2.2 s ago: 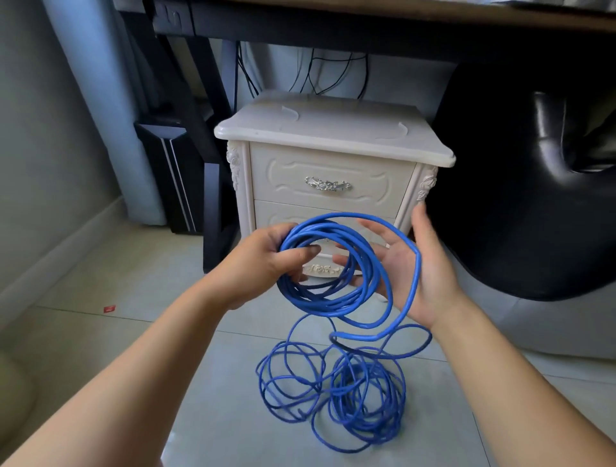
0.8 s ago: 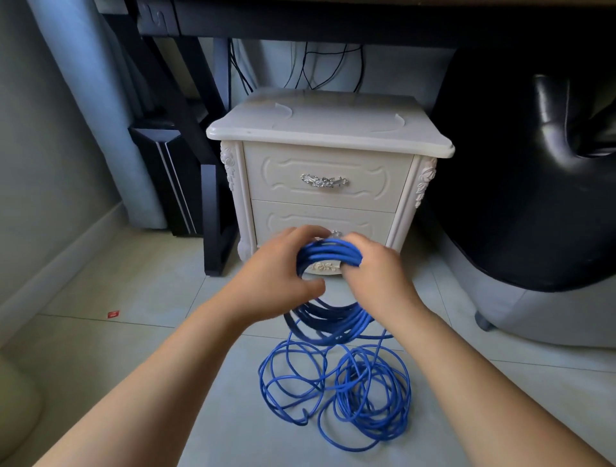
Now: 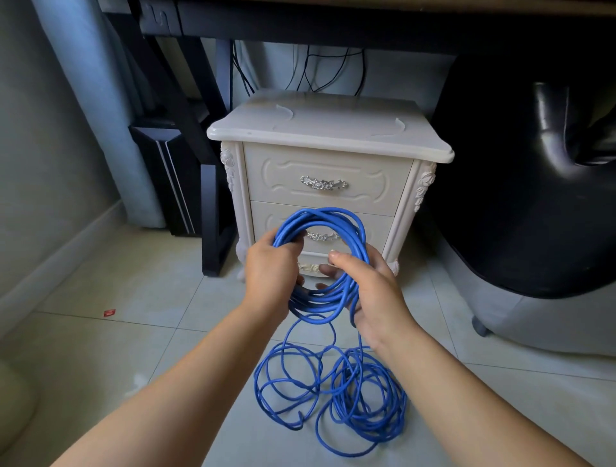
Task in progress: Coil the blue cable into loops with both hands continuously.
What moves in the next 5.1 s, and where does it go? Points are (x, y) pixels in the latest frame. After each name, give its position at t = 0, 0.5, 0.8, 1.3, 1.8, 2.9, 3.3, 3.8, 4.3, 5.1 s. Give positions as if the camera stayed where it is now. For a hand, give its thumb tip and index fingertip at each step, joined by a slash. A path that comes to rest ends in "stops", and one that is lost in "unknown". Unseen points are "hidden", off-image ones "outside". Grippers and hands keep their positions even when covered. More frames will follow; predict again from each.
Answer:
long blue cable: (325, 304) (335, 312) (331, 324) (330, 308) (336, 325) (331, 294) (339, 301) (329, 328) (324, 301) (333, 314)
left hand: (299, 239)/(306, 235) (318, 267)/(319, 238) (313, 276)/(338, 243) (307, 247)/(317, 239) (328, 287)/(331, 257) (293, 250)/(300, 243) (332, 261)/(324, 243) (318, 277)/(325, 279) (296, 239)/(301, 237) (322, 270)/(317, 220)
right hand: (329, 257)/(337, 247) (355, 266)/(340, 249) (326, 278)/(321, 261) (336, 263)/(340, 241) (350, 273)/(354, 266) (329, 270)/(339, 260) (367, 255)/(362, 250) (336, 281)/(327, 264) (320, 268)/(327, 251) (350, 270)/(349, 260)

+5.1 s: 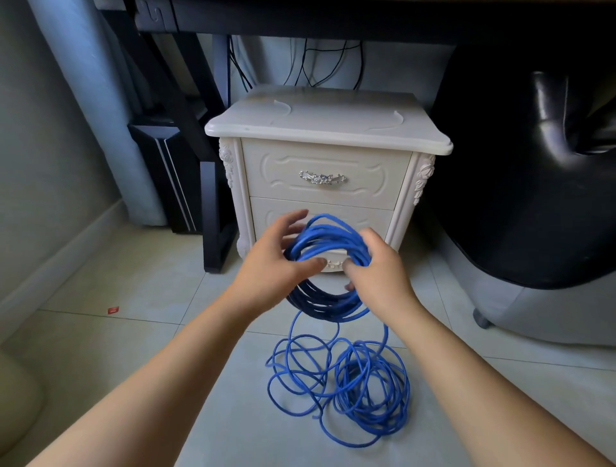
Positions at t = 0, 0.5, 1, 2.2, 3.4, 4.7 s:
long blue cable: (332, 306) (324, 310) (324, 283) (330, 323) (330, 319) (322, 280)
left hand: (320, 263)/(314, 213) (306, 250)/(311, 244) (289, 223)/(290, 224) (312, 263)/(310, 260) (321, 270)/(327, 249) (294, 209)/(299, 209)
right hand: (348, 262)/(348, 253) (325, 263)/(331, 233) (322, 260)/(328, 243) (327, 273)/(329, 258) (333, 274)/(344, 267) (324, 247)/(347, 217)

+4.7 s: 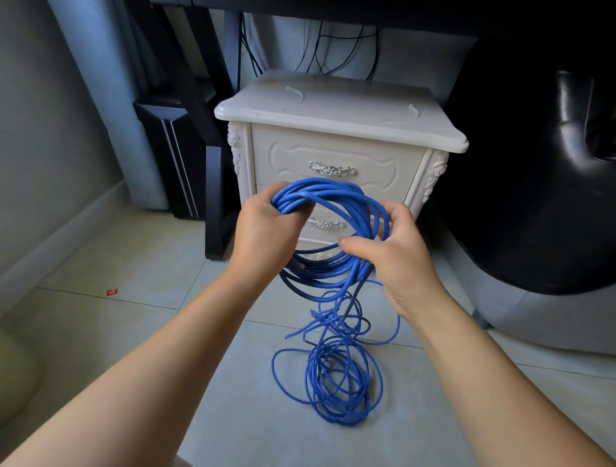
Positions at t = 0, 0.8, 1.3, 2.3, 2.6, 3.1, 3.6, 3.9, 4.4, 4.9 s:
long blue cable: (332, 273) (337, 315) (340, 298) (332, 314) (342, 302) (336, 278) (350, 283) (379, 264) (393, 256) (395, 265)
left hand: (308, 199)/(313, 199) (328, 262)/(333, 248) (321, 220)/(324, 217) (324, 250)/(329, 241) (326, 226)/(323, 229) (317, 210)/(312, 222) (343, 244)/(332, 190) (325, 246)/(324, 269) (330, 276)/(327, 284) (295, 245)/(319, 244)
right hand: (337, 240)/(362, 210) (341, 265)/(335, 241) (353, 253)/(341, 234) (341, 258)/(340, 251) (335, 255)/(348, 236) (342, 254)/(359, 239) (372, 244)/(377, 232) (400, 237)/(422, 233) (422, 236)/(455, 238) (428, 243)/(453, 237)

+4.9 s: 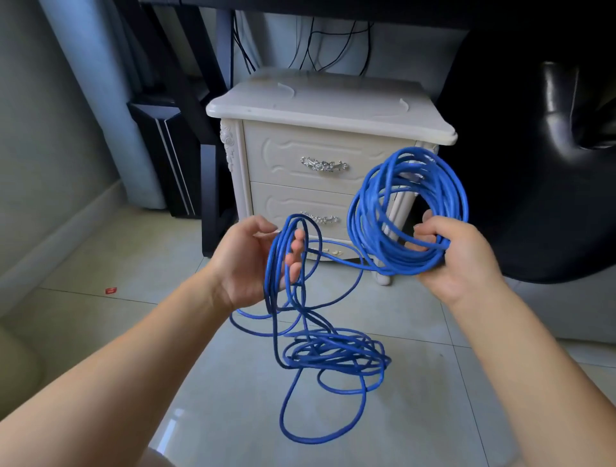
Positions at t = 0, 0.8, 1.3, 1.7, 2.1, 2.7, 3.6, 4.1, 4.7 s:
long blue cable: (380, 254) (319, 308) (301, 309) (315, 298) (321, 303) (335, 297) (335, 292) (329, 288) (332, 305)
left hand: (283, 237)/(306, 235) (323, 276)/(331, 256) (300, 259)/(295, 266) (297, 238)/(291, 238) (303, 239)/(305, 236) (325, 241)/(318, 228) (301, 218)/(309, 211) (295, 214)/(299, 209) (317, 270)/(335, 224)
right hand: (413, 233)/(436, 225) (347, 278)/(329, 264) (295, 264)/(323, 275) (362, 265)/(361, 273) (311, 247)/(305, 240) (349, 245)/(345, 230) (319, 256)/(332, 234) (321, 267)/(332, 240) (339, 261)/(329, 243)

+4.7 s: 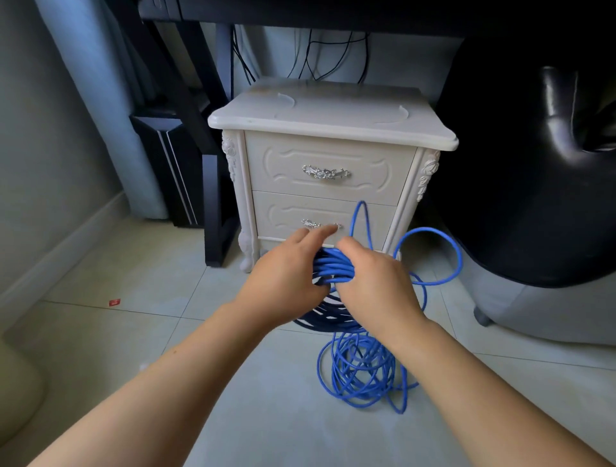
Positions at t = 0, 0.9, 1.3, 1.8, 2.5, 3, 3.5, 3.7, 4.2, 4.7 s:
long blue cable: (339, 316) (337, 294) (361, 264) (373, 257) (376, 257) (392, 254) (347, 313) (341, 319) (328, 302) (335, 291)
left hand: (323, 280)/(339, 233) (326, 232)/(319, 234) (328, 255)/(337, 252) (320, 276)/(324, 270) (342, 296)/(335, 273) (337, 319)/(330, 271) (348, 262)/(352, 235) (329, 266)/(322, 221) (316, 231)/(317, 232) (329, 237)/(324, 244)
right hand: (345, 270)/(334, 253) (350, 242)/(357, 245) (384, 231)/(395, 239) (399, 227)/(406, 231) (390, 225)/(398, 227) (406, 221)/(408, 214) (362, 252)/(366, 248) (346, 260)/(349, 257) (334, 271)/(344, 248) (357, 257)/(364, 250)

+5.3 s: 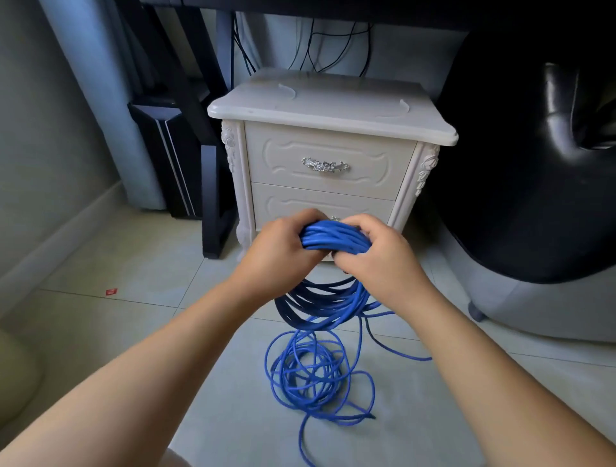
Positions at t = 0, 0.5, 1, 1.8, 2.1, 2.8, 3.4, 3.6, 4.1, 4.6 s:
long blue cable: (325, 308) (326, 281) (330, 300) (333, 294) (332, 279) (352, 264) (379, 255) (351, 276) (319, 322) (309, 333)
left hand: (325, 240)/(330, 234) (304, 204)/(302, 207) (326, 266)/(337, 212) (304, 230)/(309, 218) (304, 223)/(299, 212) (357, 299)/(341, 278) (300, 254)/(308, 246) (297, 238)/(300, 227) (336, 270)/(349, 233) (314, 263)/(329, 236)
right hand: (332, 254)/(336, 230) (331, 247)/(333, 233) (353, 259)/(338, 239) (338, 250)/(335, 229) (340, 237)/(347, 233) (370, 235)/(384, 236) (406, 230)/(422, 231) (395, 248)/(399, 237) (338, 271)/(331, 257) (306, 257)/(307, 243)

